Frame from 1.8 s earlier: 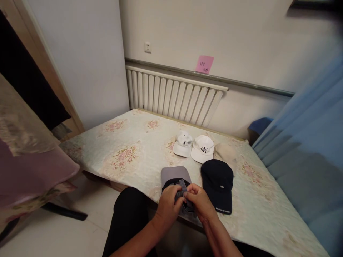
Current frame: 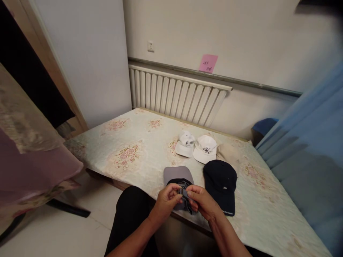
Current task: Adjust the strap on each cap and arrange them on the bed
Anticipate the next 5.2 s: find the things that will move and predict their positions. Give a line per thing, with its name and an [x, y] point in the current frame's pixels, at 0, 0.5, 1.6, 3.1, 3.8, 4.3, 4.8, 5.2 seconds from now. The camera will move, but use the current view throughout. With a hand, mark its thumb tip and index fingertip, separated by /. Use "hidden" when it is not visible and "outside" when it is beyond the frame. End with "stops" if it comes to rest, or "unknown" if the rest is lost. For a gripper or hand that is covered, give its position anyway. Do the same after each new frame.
left hand: [182, 195]/[181, 190] [182, 196]/[183, 191] [184, 199]/[184, 192] [184, 206]/[184, 201] [186, 205]/[187, 201] [184, 204]/[184, 202] [182, 198]/[182, 195] [182, 197]/[182, 195]

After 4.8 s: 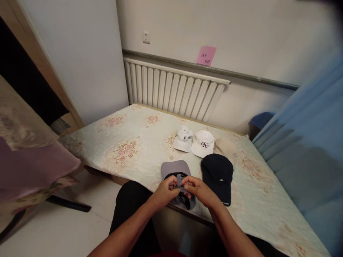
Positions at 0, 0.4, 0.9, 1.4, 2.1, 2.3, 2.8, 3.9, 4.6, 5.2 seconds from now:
left hand: [179, 191]/[179, 188] [180, 190]/[180, 187] [181, 191]/[179, 187] [184, 195]/[181, 188] [179, 196]/[180, 195] [180, 198]/[180, 196] [179, 196]/[180, 195] [182, 196]/[180, 195] [188, 201]/[185, 195] [188, 197]/[185, 193]
right hand: [184, 187]/[182, 186] [183, 186]/[182, 184] [184, 186]/[181, 182] [182, 191]/[183, 191] [185, 189]/[187, 188] [185, 189]/[186, 189] [182, 188]/[183, 189] [183, 191]/[184, 191] [188, 193]/[188, 192] [187, 192]/[189, 191]

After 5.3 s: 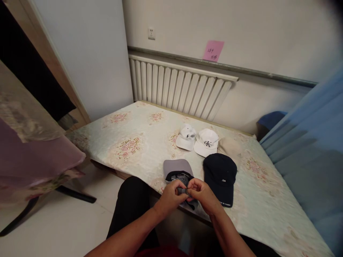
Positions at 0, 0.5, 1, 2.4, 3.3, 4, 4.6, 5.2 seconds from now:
left hand: [187, 195]/[185, 191] [187, 196]/[186, 192] [184, 196]/[185, 193] [181, 194]/[185, 192] [181, 193]/[182, 193] [178, 192]/[178, 194] [174, 196]/[172, 196] [168, 196]/[175, 195]
right hand: [186, 190]/[189, 189] [187, 190]/[189, 189] [189, 192]/[187, 191] [187, 197]/[184, 191] [188, 197]/[184, 193] [187, 197]/[184, 194] [188, 202]/[182, 195] [188, 197]/[186, 193]

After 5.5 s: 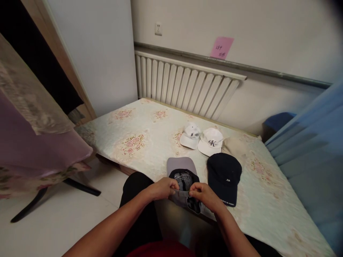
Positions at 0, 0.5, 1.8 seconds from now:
left hand: [173, 193]/[178, 193] [189, 192]/[189, 196] [195, 192]/[191, 191]
right hand: [191, 193]/[191, 194] [192, 187]/[190, 187] [197, 199]/[191, 198]

